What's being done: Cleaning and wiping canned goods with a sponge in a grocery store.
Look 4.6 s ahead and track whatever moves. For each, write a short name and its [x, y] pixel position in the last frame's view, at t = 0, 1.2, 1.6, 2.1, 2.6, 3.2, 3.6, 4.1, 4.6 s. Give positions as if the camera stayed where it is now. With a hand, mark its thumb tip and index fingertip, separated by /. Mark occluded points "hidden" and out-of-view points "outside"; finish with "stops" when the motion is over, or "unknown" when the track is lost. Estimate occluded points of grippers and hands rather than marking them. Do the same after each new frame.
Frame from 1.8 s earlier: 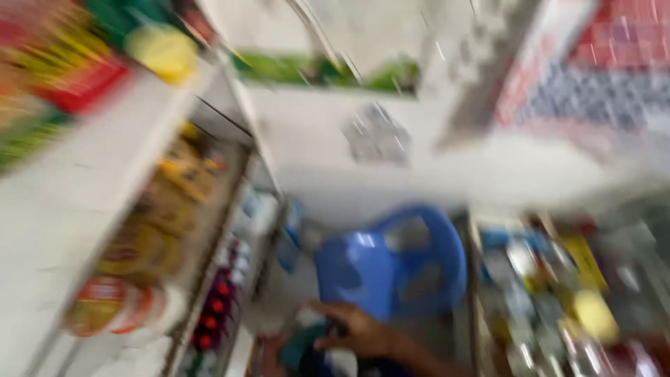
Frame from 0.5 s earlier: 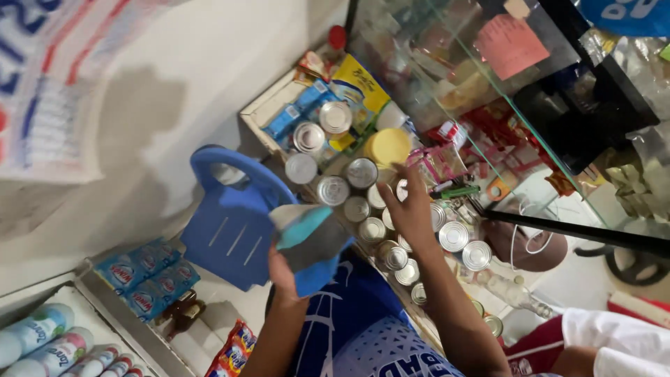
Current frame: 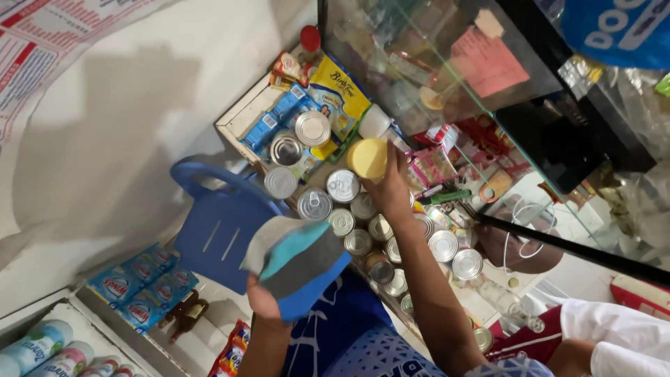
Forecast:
yellow lidded plastic tub: [370, 159] outside outside outside outside outside outside outside outside
teal and gray striped sponge cloth: [297, 263] outside outside outside outside outside outside outside outside
left hand: [266, 252]/[280, 237] outside outside outside outside outside outside outside outside
right hand: [362, 183]/[389, 139] outside outside outside outside outside outside outside outside

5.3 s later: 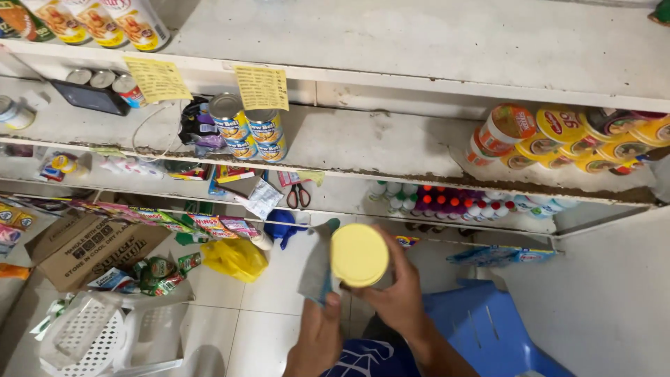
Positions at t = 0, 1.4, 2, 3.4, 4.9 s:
yellow lidded plastic tub: [359, 256] [387, 262] [356, 288] [376, 259] [410, 272]
teal and gray striped sponge cloth: [318, 265] [363, 271] [332, 292] [348, 266] [389, 266]
left hand: [326, 292]/[330, 258] [352, 298]/[363, 251] [293, 287]/[336, 252] [319, 291]/[333, 236] [370, 293]/[373, 241]
right hand: [347, 290]/[374, 230] [369, 291]/[382, 237] [342, 324]/[363, 256] [358, 291]/[386, 233] [391, 301]/[417, 242]

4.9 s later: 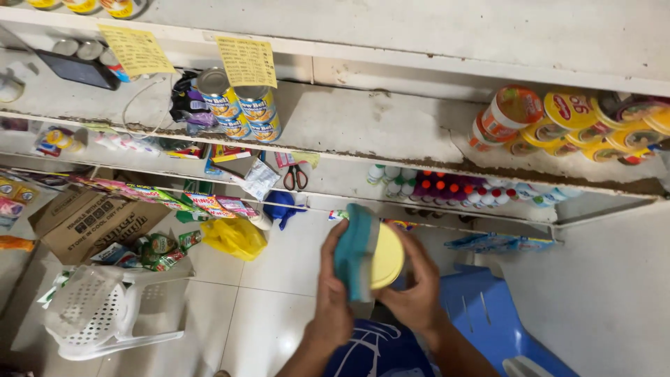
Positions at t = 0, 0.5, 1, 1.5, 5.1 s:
yellow lidded plastic tub: [383, 257] [375, 259] [347, 270] [332, 251] [324, 283]
teal and gray striped sponge cloth: [357, 251] [350, 256] [320, 263] [297, 267] [297, 278]
left hand: [331, 279]/[344, 224] [328, 279]/[339, 228] [291, 286]/[311, 232] [269, 306]/[283, 242] [332, 317]/[290, 243]
right hand: [363, 285]/[392, 226] [354, 293]/[381, 228] [328, 309]/[352, 235] [318, 288]/[342, 229] unknown

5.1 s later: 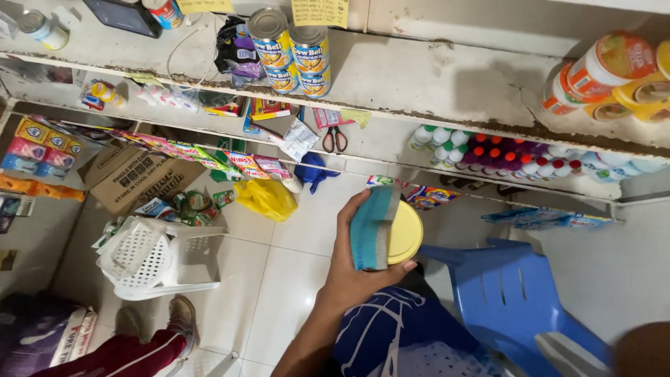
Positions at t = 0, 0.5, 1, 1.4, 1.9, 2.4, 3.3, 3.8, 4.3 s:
yellow lidded plastic tub: [402, 232] [401, 230] [421, 228] [426, 230] [424, 239] [428, 236] [416, 239] [416, 242] [415, 236]
teal and gray striped sponge cloth: [374, 227] [374, 227] [394, 225] [394, 227] [397, 228] [396, 227] [389, 225] [392, 219] [377, 243]
left hand: [412, 266]/[365, 192] [409, 261]/[367, 194] [376, 250]/[383, 195] [362, 263]/[378, 193] [378, 229]/[390, 200] [373, 232]/[386, 199] [384, 233]/[391, 203] [393, 235]/[392, 198] [372, 226]/[395, 200]

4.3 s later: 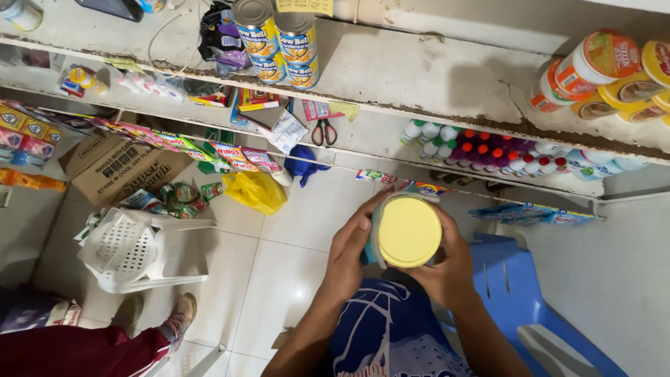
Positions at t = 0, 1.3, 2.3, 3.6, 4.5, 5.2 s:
yellow lidded plastic tub: [408, 231] [387, 228] [366, 286] [403, 276] [358, 271] [417, 196]
teal and gray striped sponge cloth: [373, 237] [357, 229] [351, 342] [370, 279] [329, 267] [387, 213]
left hand: [368, 220]/[392, 195] [360, 242]/[342, 204] [372, 355]/[319, 338] [379, 296]/[354, 263] [332, 268]/[320, 240] [403, 229]/[368, 183]
right hand: [392, 265]/[426, 206] [382, 262]/[382, 204] [387, 315]/[348, 272] [422, 298]/[379, 258] [367, 299]/[340, 243] [416, 236]/[417, 167]

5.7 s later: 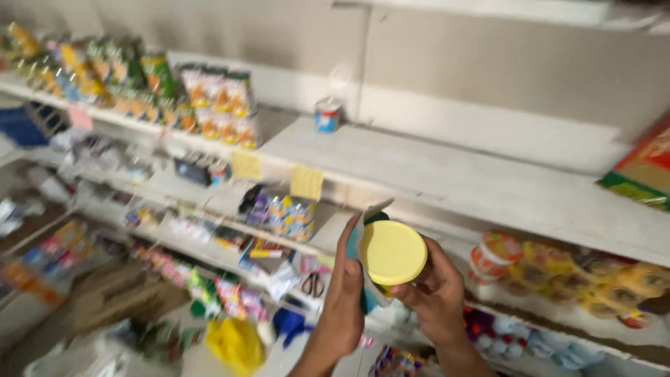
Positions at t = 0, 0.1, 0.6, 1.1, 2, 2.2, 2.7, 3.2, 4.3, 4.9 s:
yellow lidded plastic tub: [394, 254] [428, 239] [545, 228] [578, 266] outside outside outside outside outside hidden
teal and gray striped sponge cloth: [363, 251] [403, 251] [524, 243] [526, 267] [631, 236] [644, 237] [651, 198] [658, 194] outside hidden
left hand: [351, 263]/[361, 220] [393, 255]/[397, 209] [521, 233]/[505, 184] [524, 243]/[553, 202] [606, 213]/outside [615, 178]/outside [613, 154]/outside [621, 132]/outside outside unknown
right hand: [394, 291]/[406, 239] [437, 268]/[446, 222] [516, 261]/[584, 230] [541, 296]/[612, 283] [664, 319]/outside outside outside outside outside unknown

